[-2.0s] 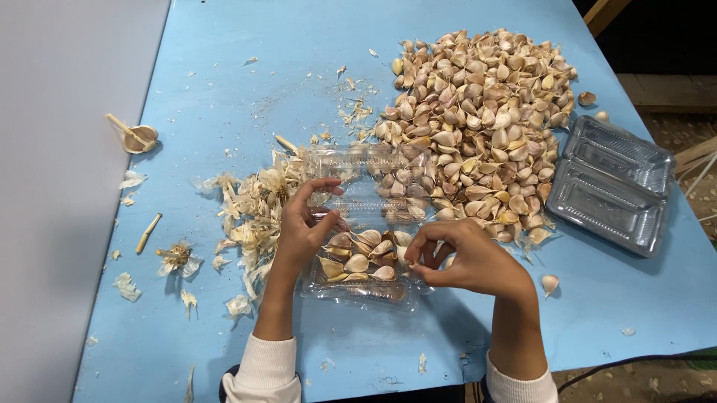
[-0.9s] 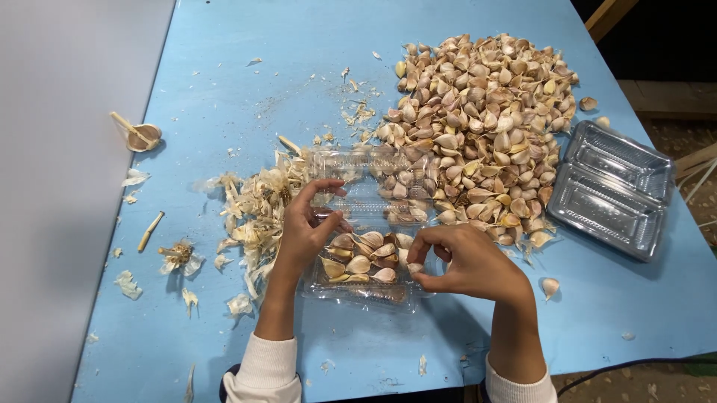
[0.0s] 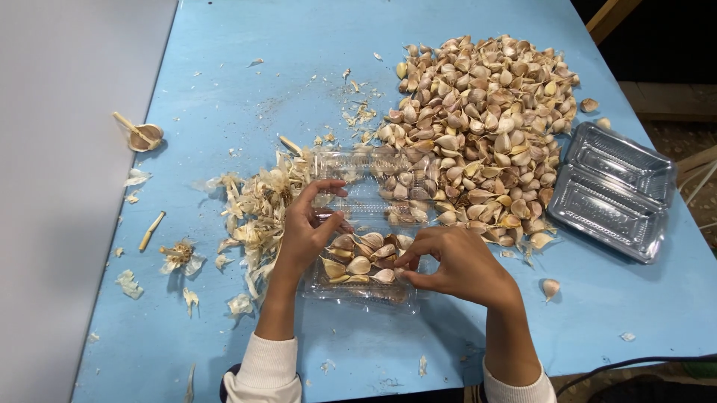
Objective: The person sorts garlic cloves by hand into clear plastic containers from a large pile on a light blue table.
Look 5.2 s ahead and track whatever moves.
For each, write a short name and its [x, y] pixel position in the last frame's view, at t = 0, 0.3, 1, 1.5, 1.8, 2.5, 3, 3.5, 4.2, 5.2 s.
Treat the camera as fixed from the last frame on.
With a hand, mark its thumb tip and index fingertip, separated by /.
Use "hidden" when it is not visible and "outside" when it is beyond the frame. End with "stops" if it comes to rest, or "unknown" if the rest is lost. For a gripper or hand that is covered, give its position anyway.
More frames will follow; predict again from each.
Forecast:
clear plastic clamshell container: [363, 249] [363, 249] [363, 249] [368, 252] [370, 254] [370, 265] stops
clear plastic clamshell container: [613, 191] [613, 191] [613, 191] [613, 191] [613, 191] [613, 191] [613, 191] [613, 191] [615, 190] [642, 171]
left hand: [341, 217]/[343, 185] [341, 217]/[343, 185] [337, 216]/[343, 189] [325, 215]/[304, 190] [295, 225]/[302, 182] [354, 245]/[367, 230] [370, 249]/[379, 233] [366, 244]/[374, 226] [363, 240]/[373, 221] [362, 242]/[370, 219]
right hand: [404, 274]/[405, 267] [403, 281]/[407, 268] [435, 201]/[444, 195] [460, 183]/[408, 187] [462, 200]/[423, 203] [421, 216]/[419, 204] [635, 208]/[659, 200] [637, 228]/[668, 231] [660, 233]/[667, 227] [705, 205]/[700, 212]

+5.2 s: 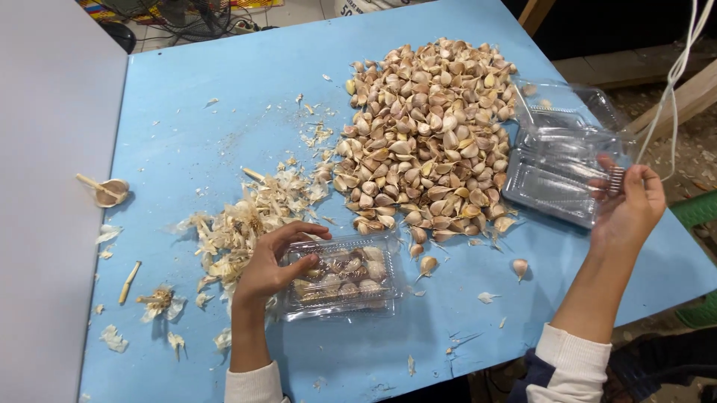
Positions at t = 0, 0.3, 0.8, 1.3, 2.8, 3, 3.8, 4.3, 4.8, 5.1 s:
clear plastic clamshell container: [574, 143] [506, 171] [353, 312] [361, 318] [342, 238] [339, 241] stops
yellowish garlic clove: hidden hidden hidden hidden hidden hidden hidden [396, 212] [369, 243] [369, 244]
left hand: [321, 257]/[327, 233] [318, 259]/[323, 236] [273, 221]/[321, 235] [306, 276]/[317, 265] [288, 259]/[309, 215] [287, 260]/[302, 205] [287, 263]/[300, 203] [286, 264]/[298, 206] [287, 266]/[312, 227] [287, 265]/[312, 230]
right hand: [633, 165]/[631, 172] [548, 158]/[549, 162] [339, 231]/[340, 222] [342, 241]/[341, 222] [422, 180]/[418, 177] [412, 220]/[416, 213] [410, 222]/[408, 213] [399, 221]/[399, 201] [377, 247]/[381, 238] [429, 183]/[430, 179]

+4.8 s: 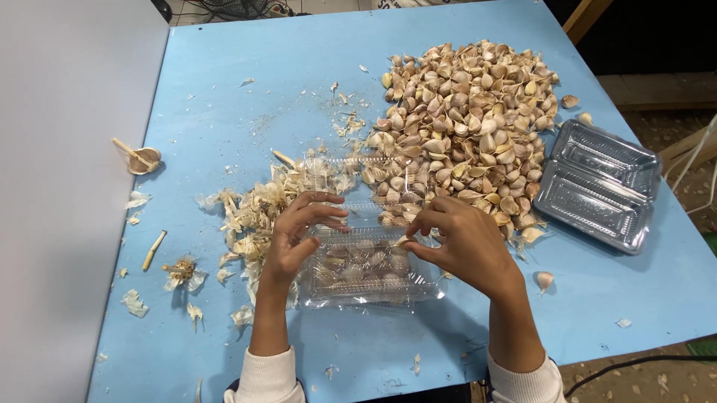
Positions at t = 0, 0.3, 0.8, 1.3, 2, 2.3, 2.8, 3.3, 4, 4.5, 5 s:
cream garlic clove: hidden [443, 238] [445, 229] [447, 221] [402, 252] stops
tan garlic clove: [450, 267] [450, 267] [450, 267] [450, 267] [450, 267] [450, 267] [450, 267] [446, 268] [476, 216] [412, 265] [408, 274]
right hand: [408, 244]/[414, 236] [468, 186]/[470, 182] [440, 244]/[445, 236] [442, 234]/[450, 225] [408, 257]/[413, 252] [409, 262]/[418, 258] [428, 243]/[433, 241] [445, 276]/[445, 257] [471, 220]/[476, 209] [409, 272]/[413, 260] [412, 261]/[418, 265]

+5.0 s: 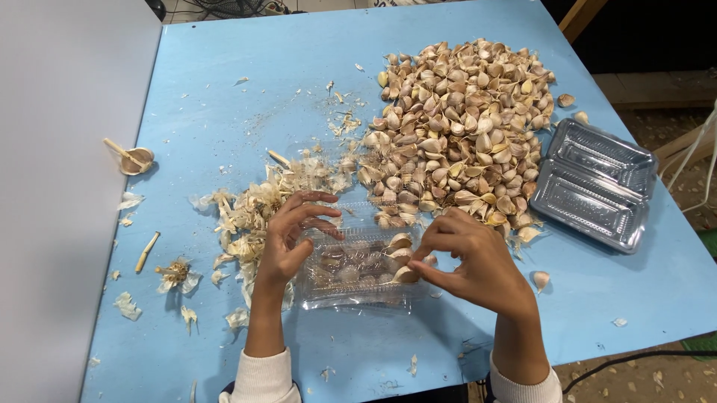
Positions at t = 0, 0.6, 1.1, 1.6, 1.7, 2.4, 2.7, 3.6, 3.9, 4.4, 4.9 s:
small garlic clove: [430, 261] [431, 262] [444, 244] [395, 232] [390, 232] [379, 244] stops
pinkish white garlic clove: hidden hidden hidden hidden hidden [470, 256] [458, 249] [377, 252] [373, 256] stops
right hand: [410, 262]/[416, 265] [434, 264]/[430, 253] [446, 249]/[448, 242] [391, 237]/[393, 225] [387, 237]/[393, 229] [470, 237]/[478, 233] [453, 256]/[455, 252] [378, 250]/[383, 248] [387, 247]/[385, 243] [402, 245]/[388, 245] [417, 241]/[409, 234]

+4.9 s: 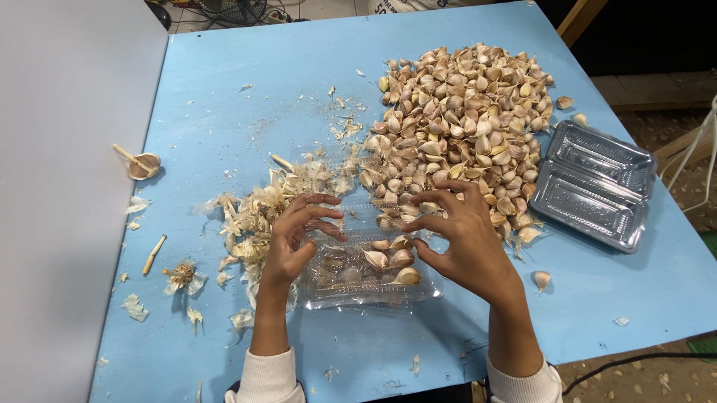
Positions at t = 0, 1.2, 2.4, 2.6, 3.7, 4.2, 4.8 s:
right hand: [416, 242]/[408, 235] [372, 245]/[366, 250] [341, 251]/[350, 250] [373, 235]/[377, 233] [376, 237]/[384, 232] [435, 231]/[431, 225] [441, 236]/[440, 231]

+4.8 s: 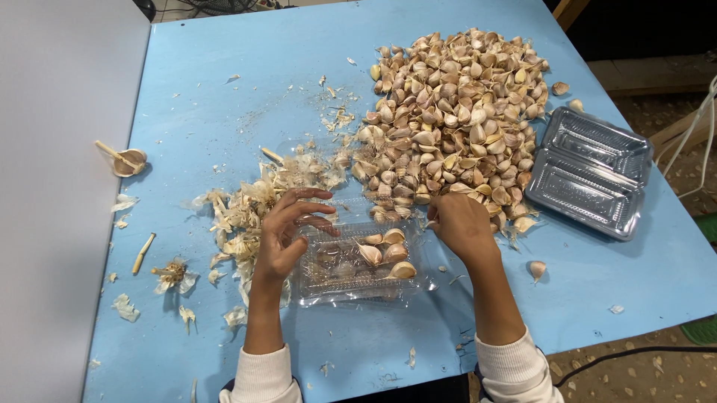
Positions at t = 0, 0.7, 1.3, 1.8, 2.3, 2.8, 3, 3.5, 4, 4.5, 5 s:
curved garlic clove: [434, 223] [365, 255] [365, 262] stops
plump pinkish garlic clove: [537, 269] [537, 269] [537, 269] [537, 269] [535, 269] [534, 269] [515, 257] [405, 261] [376, 267] stops
right hand: [436, 226]/[434, 222] [369, 258]/[364, 250] [369, 263]/[367, 255] [377, 260]/[380, 260] [464, 243]/[465, 238] [540, 269]/[527, 256] [513, 257]/[510, 250] [400, 273]/[396, 249] [373, 270]/[381, 260] [371, 269]/[380, 268] [432, 186]/[435, 184]

